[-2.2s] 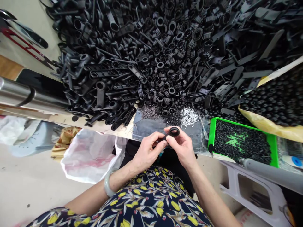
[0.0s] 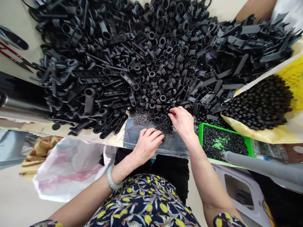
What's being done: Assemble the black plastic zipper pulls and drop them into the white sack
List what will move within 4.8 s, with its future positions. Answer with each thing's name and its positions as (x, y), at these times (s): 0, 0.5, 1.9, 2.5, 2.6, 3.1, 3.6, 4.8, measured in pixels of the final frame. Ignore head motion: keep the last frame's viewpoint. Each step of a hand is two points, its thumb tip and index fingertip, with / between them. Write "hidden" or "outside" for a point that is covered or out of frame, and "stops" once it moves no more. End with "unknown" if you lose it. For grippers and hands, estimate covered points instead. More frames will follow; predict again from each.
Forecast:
small black plastic ring insert: (169, 112) (173, 132) hidden hidden hidden hidden hidden hidden
left hand: (160, 140)/(164, 137) (163, 141)/(166, 137) (166, 144)/(169, 138) stops
right hand: (171, 113)/(170, 112) (173, 136)/(172, 130) (177, 137)/(175, 137) (173, 131)/(173, 134) (174, 131)/(174, 134) (173, 132)/(173, 135) (173, 136)/(173, 136) (167, 131)/(166, 130)

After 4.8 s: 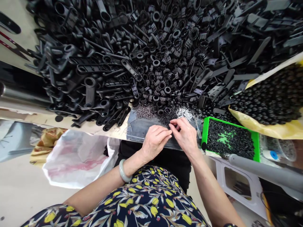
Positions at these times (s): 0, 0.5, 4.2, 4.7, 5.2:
left hand: (171, 136)/(172, 134) (171, 136)/(172, 133) (170, 137)/(171, 136) (148, 130)/(150, 124) (96, 150)/(92, 142)

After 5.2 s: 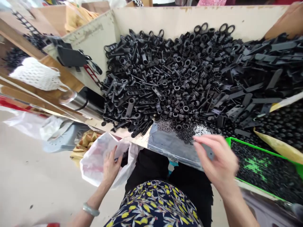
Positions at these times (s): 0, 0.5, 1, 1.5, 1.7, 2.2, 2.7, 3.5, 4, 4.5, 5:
black plastic zipper pull with ring end: hidden hidden (165, 144) (168, 148) (169, 148) (170, 146) (169, 144) (164, 139) (158, 135) (167, 132) (164, 138)
left hand: (120, 154)/(118, 147) (149, 138)/(154, 134) (169, 140)/(168, 132) (174, 143)/(173, 142) (173, 143)/(174, 143) (176, 149)/(175, 143) (174, 148)/(171, 144) (176, 142)/(173, 143) (165, 136)/(164, 138) (167, 134)/(166, 133) (172, 139)/(171, 142)
right hand: (195, 148)/(196, 143) (158, 107)/(161, 109) (171, 149)/(171, 153) (199, 147)/(196, 145) (198, 145)/(198, 145) (192, 144)/(191, 144) (193, 143)/(191, 144) (198, 124)/(196, 126) (186, 145)/(185, 146) (185, 142)/(186, 144) (187, 148)/(183, 146)

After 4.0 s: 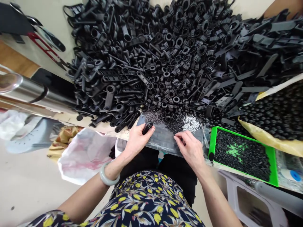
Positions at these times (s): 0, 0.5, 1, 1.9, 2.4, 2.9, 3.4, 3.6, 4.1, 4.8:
black plastic zipper pull with ring end: (147, 128) (157, 124) (153, 131) (159, 133) (159, 134) (160, 135) (158, 134) (159, 135) (160, 137) (163, 145)
left hand: (154, 129)/(154, 131) (157, 126)/(156, 125) (162, 132)/(161, 135) (170, 135)/(166, 138) (171, 135)/(167, 139) (173, 138)/(169, 140) (171, 136)/(168, 139) (172, 135)/(168, 139) (173, 137)/(168, 143) (166, 144)/(172, 141)
right hand: (176, 137)/(176, 137) (175, 134)/(177, 136) (177, 140)/(173, 138) (173, 138)/(168, 136) (174, 139)/(168, 137) (173, 140)/(170, 139) (172, 143)/(170, 135) (172, 142)/(170, 137) (172, 142)/(170, 138) (175, 144)/(173, 141)

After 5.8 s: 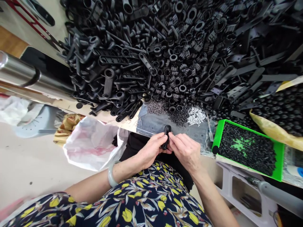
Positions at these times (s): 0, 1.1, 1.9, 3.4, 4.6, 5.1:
black plastic zipper pull with ring end: (166, 137) (166, 138) (165, 136) (166, 128) (161, 126) (161, 127)
flat black plastic cover strip: hidden hidden hidden (217, 94) (164, 135) (164, 136)
left hand: (172, 136)/(172, 139) (170, 136)/(173, 140) (169, 133)/(169, 142) (169, 130)/(167, 130) (166, 127)/(164, 119) (165, 127)/(163, 122)
right hand: (172, 139)/(169, 134) (172, 139)/(170, 137) (170, 134)/(172, 139) (219, 100)/(221, 94) (166, 136)/(167, 137) (167, 137)/(168, 136)

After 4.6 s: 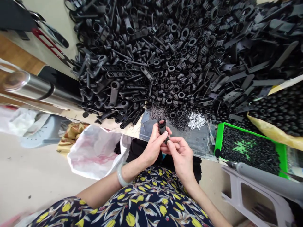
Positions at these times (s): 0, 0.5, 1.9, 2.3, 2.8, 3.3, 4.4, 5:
black plastic zipper pull with ring end: (163, 131) (163, 132) (165, 134) (170, 136) (171, 137) (169, 138) (167, 139) (161, 132)
left hand: (168, 132)/(165, 125) (167, 132)/(165, 127) (166, 133)/(170, 132) (173, 140)/(175, 141) (171, 142)/(174, 137) (169, 145)/(173, 140) (168, 146)/(165, 144) (164, 134)/(163, 132)
right hand: (168, 141)/(169, 141) (169, 142)/(170, 141) (168, 144)/(171, 148) (172, 139)/(171, 134) (169, 141)/(168, 135) (166, 142)/(163, 134) (165, 141)/(162, 136) (168, 142)/(167, 131)

